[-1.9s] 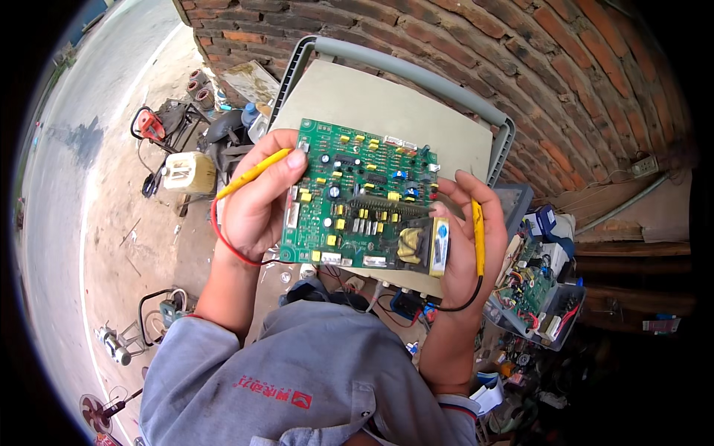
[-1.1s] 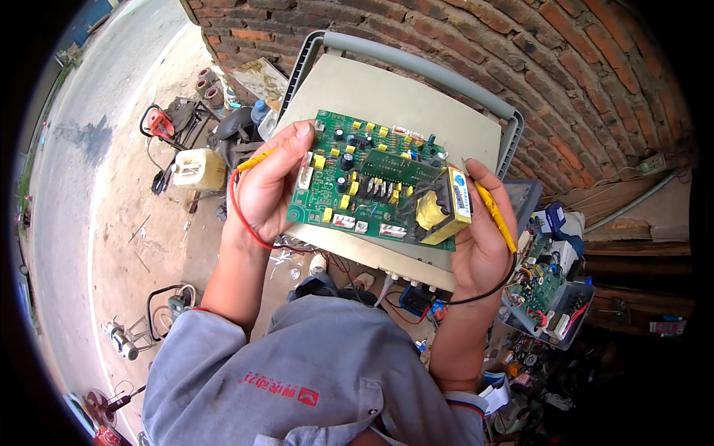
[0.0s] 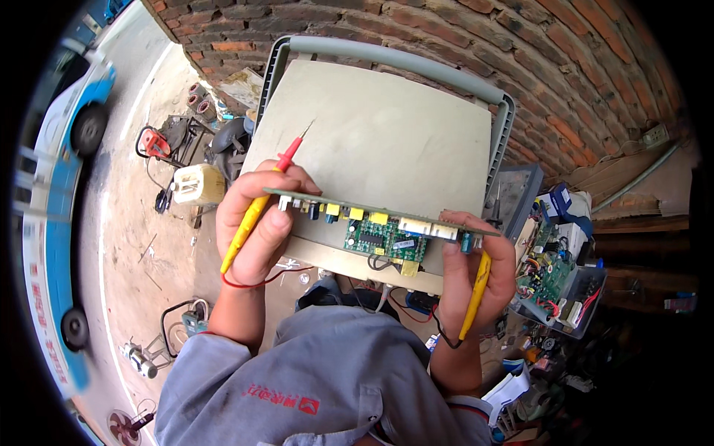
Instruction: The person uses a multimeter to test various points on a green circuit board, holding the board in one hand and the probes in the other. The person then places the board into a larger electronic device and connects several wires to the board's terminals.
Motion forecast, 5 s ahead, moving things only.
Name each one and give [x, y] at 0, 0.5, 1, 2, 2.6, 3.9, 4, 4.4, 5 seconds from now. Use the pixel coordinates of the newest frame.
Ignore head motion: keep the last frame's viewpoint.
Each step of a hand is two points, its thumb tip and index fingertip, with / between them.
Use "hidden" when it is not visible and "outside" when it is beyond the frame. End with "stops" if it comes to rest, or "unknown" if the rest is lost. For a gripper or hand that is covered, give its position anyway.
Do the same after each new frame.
yellow probe with red tip: [259, 206] [256, 201] [246, 188] [254, 184] stops
left hand: [283, 220]/[288, 179] [281, 224]/[281, 185] [251, 201]/[263, 149] [265, 189]/[271, 147] [264, 188]/[273, 149] [266, 189]/[277, 152] [267, 189]/[278, 153] [268, 189]/[279, 152] [265, 181]/[268, 136]
right hand: [450, 243]/[468, 220] [440, 253]/[461, 224] [444, 261]/[459, 225] [441, 253]/[460, 224] [442, 253]/[459, 225] [451, 257]/[460, 225] stops

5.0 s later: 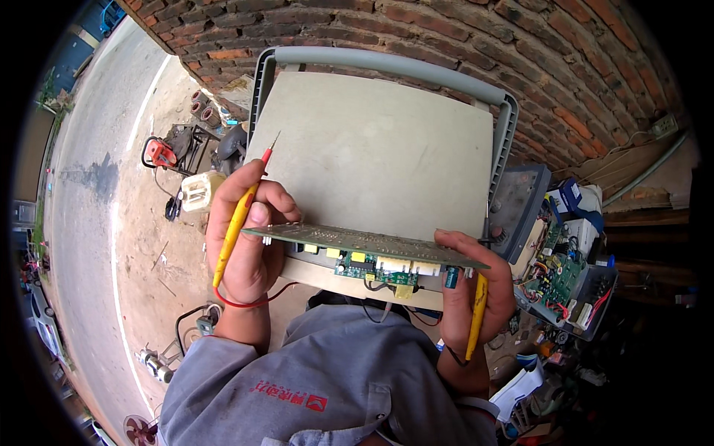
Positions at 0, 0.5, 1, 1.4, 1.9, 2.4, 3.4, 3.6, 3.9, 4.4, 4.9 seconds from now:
yellow probe with red tip: [243, 210] [247, 210] [249, 212] [249, 213] [250, 212] [251, 213] [250, 214] [250, 214] [200, 210] [191, 247] [261, 319]
yellow probe with black tip: [481, 287] [482, 285] [483, 285] [483, 286] [483, 286] [483, 286] [484, 287] [483, 286] [491, 285] [502, 280] [525, 295]
left hand: [254, 208]/[256, 160] [258, 211]/[263, 161] [262, 212]/[267, 165] [263, 213]/[271, 167] [264, 212]/[271, 169] [264, 214]/[271, 171] [268, 214]/[273, 171] [263, 212]/[268, 166] [184, 227]/[195, 165] [176, 270]/[179, 225] [287, 320]/[287, 291]

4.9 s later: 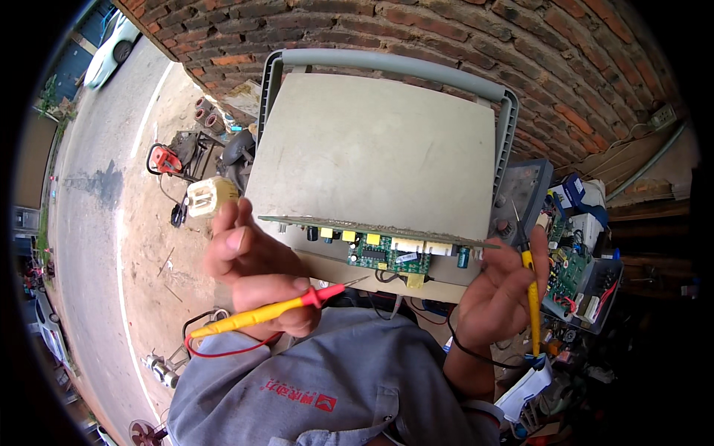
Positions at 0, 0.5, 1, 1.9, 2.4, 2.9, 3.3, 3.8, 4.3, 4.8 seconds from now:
green circuit board: [379, 234] [377, 236] [375, 238] [375, 237] [371, 238] [363, 233] [364, 220] [365, 219] [358, 235] [372, 239]
yellow probe with red tip: [273, 311] [279, 291] [285, 294] [286, 290] [281, 290] [265, 276] [261, 269] [261, 269] [270, 283] [284, 289]
yellow probe with black tip: [532, 284] [462, 325] [444, 324] [445, 322] [443, 323] [406, 329] [393, 326] [396, 327] [432, 331] [447, 324]
left hand: [300, 311]/[299, 284] [318, 269]/[304, 259] [334, 277]/[315, 258] [336, 272]/[315, 251] [332, 272]/[313, 255] [285, 261]/[280, 242] [264, 249]/[276, 241] [270, 247]/[277, 245] [313, 265]/[295, 248] [338, 265]/[314, 251]
right hand: [532, 280]/[534, 229] [418, 325]/[445, 297] [398, 301]/[425, 281] [399, 295]/[423, 279] [397, 293]/[422, 278] [380, 286]/[407, 278] [384, 294]/[413, 296] [386, 292]/[413, 297] [386, 284]/[413, 277] [399, 292]/[423, 278]

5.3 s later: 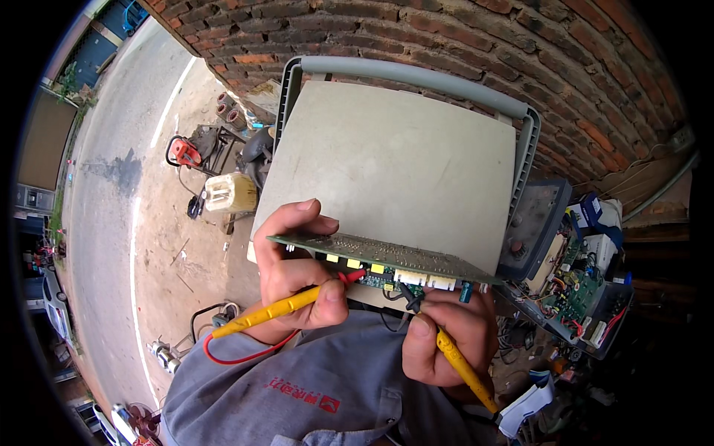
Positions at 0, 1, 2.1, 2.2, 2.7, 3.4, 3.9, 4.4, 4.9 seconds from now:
green circuit board: [385, 260] [386, 258] [387, 257] [386, 257] [386, 258] [385, 256] [383, 256] [384, 255] [371, 253]
yellow probe with red tip: [292, 302] [275, 297] [279, 295] [281, 293] [287, 294] [297, 301] [297, 300] [296, 298] [288, 294]
yellow probe with black tip: [448, 347] [474, 350] [467, 349] [466, 349] [467, 350] [459, 349] [459, 348] [459, 345] [450, 355]
left hand: [350, 284]/[325, 265] [310, 299]/[311, 270] [319, 295]/[314, 271] [320, 295]/[314, 271] [334, 293]/[322, 270] [353, 286]/[332, 271] [348, 286]/[330, 271] [353, 283]/[334, 268] [330, 276]/[318, 261]
right hand: [408, 318]/[431, 303] [453, 354]/[459, 327] [440, 346]/[452, 324] [440, 345]/[452, 324] [438, 345]/[450, 322] [423, 329]/[447, 309] [421, 324]/[446, 307] [422, 319]/[446, 304] [410, 310]/[433, 302]

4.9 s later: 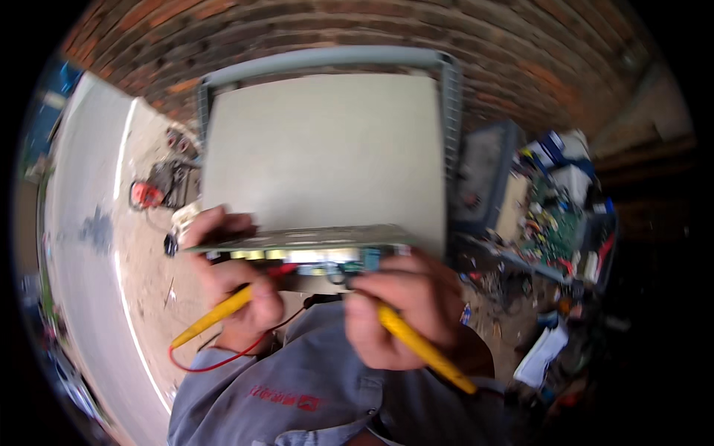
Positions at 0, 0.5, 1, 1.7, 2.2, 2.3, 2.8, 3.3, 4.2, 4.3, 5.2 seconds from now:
green circuit board: [301, 244] [332, 235] [335, 237] [294, 242] [318, 242] [318, 242] [316, 241] [314, 240] [324, 240] [322, 239] [304, 243]
yellow probe with red tip: [232, 303] [205, 292] [207, 293] [224, 301] [245, 304] [243, 306] [243, 305] [241, 305] [216, 293] [214, 291] [237, 299]
yellow probe with black tip: [404, 331] [329, 340] [327, 339] [387, 333] [406, 314] [406, 315] [407, 317] [388, 324] [355, 335] [353, 335] [405, 324]
left hand: [263, 276]/[255, 265] [203, 253]/[225, 251] [202, 255]/[224, 260] [243, 266]/[242, 263] [293, 272]/[270, 261] [291, 273]/[269, 263] [288, 276]/[271, 263] [283, 276]/[266, 261] [231, 265]/[204, 206] [230, 267]/[203, 209] [275, 270]/[213, 199]
right hand: [349, 292]/[366, 279] [301, 307]/[343, 294] [299, 302]/[347, 296] [331, 284]/[355, 277] [357, 288]/[376, 275] stops

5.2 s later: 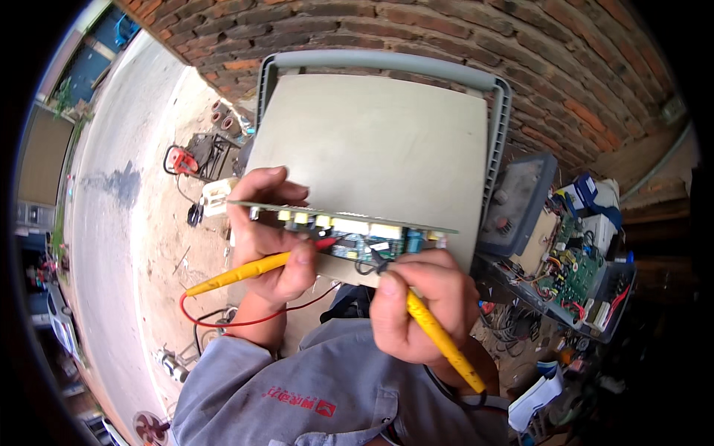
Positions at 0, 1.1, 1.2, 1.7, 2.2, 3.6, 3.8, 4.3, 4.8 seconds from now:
yellow probe with red tip: [266, 264] [214, 211] [202, 203] [189, 234] [220, 227] [231, 245] stops
yellow probe with black tip: [425, 320] [465, 317] [466, 316] [465, 312] [454, 320] stops
left hand: [312, 242]/[264, 166] [193, 209]/[214, 208] [179, 201]/[195, 201] [171, 239]/[186, 236] [194, 225]/[225, 227] [226, 257]/[238, 236] stops
right hand: [377, 273]/[399, 263] [471, 318]/[456, 297] [468, 315]/[454, 295] [453, 309]/[445, 292] [427, 325]/[433, 298] [435, 323]/[435, 297] [433, 321]/[435, 297] [427, 323]/[433, 299] [425, 322]/[432, 299]

